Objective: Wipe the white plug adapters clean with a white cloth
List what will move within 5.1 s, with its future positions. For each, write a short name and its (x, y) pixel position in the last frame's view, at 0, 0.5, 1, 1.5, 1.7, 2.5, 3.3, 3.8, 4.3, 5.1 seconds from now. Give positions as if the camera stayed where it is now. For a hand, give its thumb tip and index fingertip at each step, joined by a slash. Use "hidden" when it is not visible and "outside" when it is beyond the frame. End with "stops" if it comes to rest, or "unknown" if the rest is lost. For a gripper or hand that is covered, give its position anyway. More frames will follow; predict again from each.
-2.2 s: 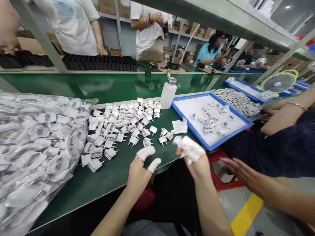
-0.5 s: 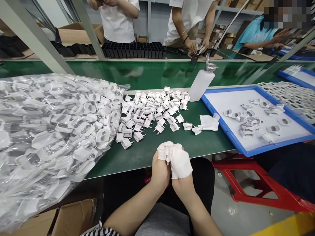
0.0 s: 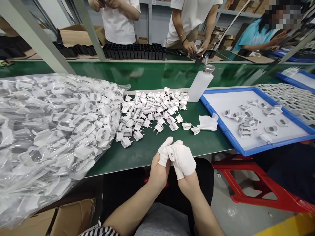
white wiping cloth: (184, 159) (185, 161) (184, 168) (187, 170) (186, 175) (210, 161) (188, 172) (196, 178) (187, 169) (194, 169)
white plug adapter: (171, 153) (173, 159) (170, 156) (174, 165) (172, 167) (170, 169) (172, 166) (168, 165) (170, 161) (172, 166)
left hand: (166, 147)/(172, 139) (175, 167)/(177, 149) (176, 163)/(169, 146) (171, 168)/(176, 161) (171, 168)/(179, 159) (168, 174)/(171, 163) (175, 174)/(170, 158) (166, 163)/(172, 158) (166, 160)/(173, 167) (167, 171)/(168, 152)
right hand: (163, 149)/(158, 147) (174, 164)/(167, 152) (170, 170)/(169, 151) (178, 176)/(165, 157) (179, 184)/(169, 167) (199, 164)/(190, 158) (178, 171)/(170, 162) (188, 179)/(177, 169) (178, 171)/(169, 161) (180, 176)/(173, 157)

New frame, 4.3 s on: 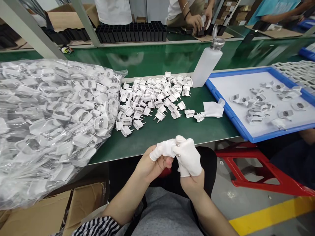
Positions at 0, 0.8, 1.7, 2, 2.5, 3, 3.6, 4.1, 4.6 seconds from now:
white wiping cloth: (188, 156) (196, 156) (236, 153) (274, 113) (197, 107) (202, 124) (189, 145) (180, 154) (179, 169)
white plug adapter: (170, 148) (172, 152) (215, 141) (269, 115) hidden hidden hidden hidden hidden
white plug adapter: (199, 117) (199, 117) (199, 117) (199, 117) (199, 116) (185, 124) (175, 138) (174, 144) (170, 149)
left hand: (166, 146)/(174, 154) (167, 158)/(168, 139) (220, 145)/(215, 136) (201, 179)/(203, 177) unknown
right hand: (179, 158)/(170, 148) (181, 162)/(174, 144) (226, 148)/(220, 138) (275, 102)/(267, 95) (202, 112)/(191, 109) (193, 123)/(188, 120) (183, 146)/(172, 138) (173, 153)/(168, 160) (178, 166)/(171, 161)

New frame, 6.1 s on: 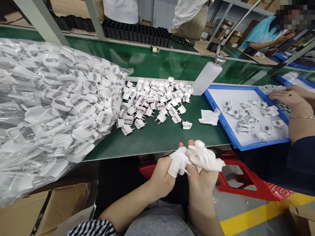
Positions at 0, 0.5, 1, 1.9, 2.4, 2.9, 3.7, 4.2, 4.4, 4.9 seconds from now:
white wiping cloth: (206, 158) (200, 165) (196, 170) (192, 174) (188, 168) (181, 167) (226, 131) (270, 108) (273, 104) (213, 140)
white plug adapter: (183, 163) (175, 157) (177, 162) (177, 164) (176, 173) (177, 159) (219, 125) (264, 111) hidden hidden
left hand: (182, 158)/(182, 174) (174, 154)/(179, 153) (177, 154)/(177, 171) (174, 158)/(182, 167) (180, 170)/(183, 155) (176, 163)/(178, 161) (203, 143)/(199, 126) (196, 142)/(195, 136) (193, 136)/(194, 133) (211, 138)/(204, 140)
right hand: (202, 149)/(198, 149) (185, 167)/(187, 154) (181, 166)/(183, 161) (178, 170)/(181, 162) (179, 159)/(176, 161) (173, 155)/(166, 161) (222, 125)/(217, 127) (263, 100)/(265, 100) (266, 97)/(265, 102) (213, 119)/(212, 124)

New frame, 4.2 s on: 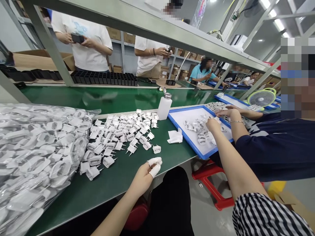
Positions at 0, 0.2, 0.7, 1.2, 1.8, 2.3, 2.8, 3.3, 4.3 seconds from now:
white wiping cloth: (209, 122) (207, 120) (167, 161) (150, 163) (148, 164) (146, 166) (135, 172) (135, 174) (137, 182)
left hand: (161, 165)/(162, 159) (157, 161)/(159, 157) (163, 161)/(163, 163) (150, 165)/(155, 158) (151, 171)/(153, 160) (150, 174)/(153, 164) (134, 178)/(138, 166) (123, 176)/(122, 174) (117, 190)/(133, 185)
right hand: (203, 117)/(205, 117) (202, 116)/(203, 119) (163, 144)/(167, 147) (154, 172)/(152, 166) (154, 172)/(149, 170) (152, 174)/(151, 174) (173, 127)/(178, 125) (152, 151)/(146, 156) (147, 177)/(137, 162)

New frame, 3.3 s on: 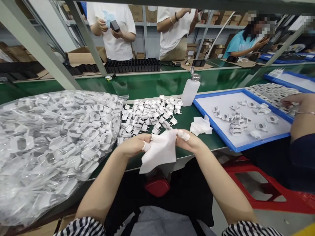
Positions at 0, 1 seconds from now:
white wiping cloth: (160, 151) (161, 159)
left hand: (150, 150)/(149, 149) (145, 161)/(158, 161)
right hand: (177, 133)/(169, 138) (170, 155)/(160, 143)

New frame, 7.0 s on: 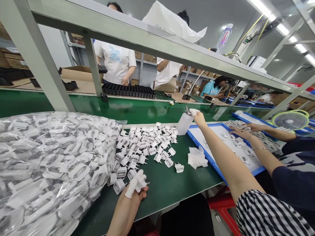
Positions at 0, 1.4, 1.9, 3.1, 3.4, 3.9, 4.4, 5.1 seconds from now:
white wiping cloth: (194, 113) (171, 217) (176, 217) (160, 208) (166, 230) (185, 212) (169, 210) (171, 217)
white plug adapter: (140, 183) (163, 201) (165, 209) (157, 204) (154, 218) (153, 209) (157, 213) (158, 210)
left hand: (140, 176)/(139, 165) (169, 213)/(158, 193) (167, 224)/(161, 199) (166, 223)/(160, 198) (161, 230)/(154, 205) (159, 227)/(155, 200) (166, 232)/(159, 204) (163, 223)/(156, 196)
right hand: (190, 109)/(190, 109) (166, 210)/(160, 214) (167, 219)/(158, 223) (173, 220)/(155, 214) (163, 230)/outside (180, 219)/(175, 202) (167, 222)/(152, 206) (168, 227)/(155, 212)

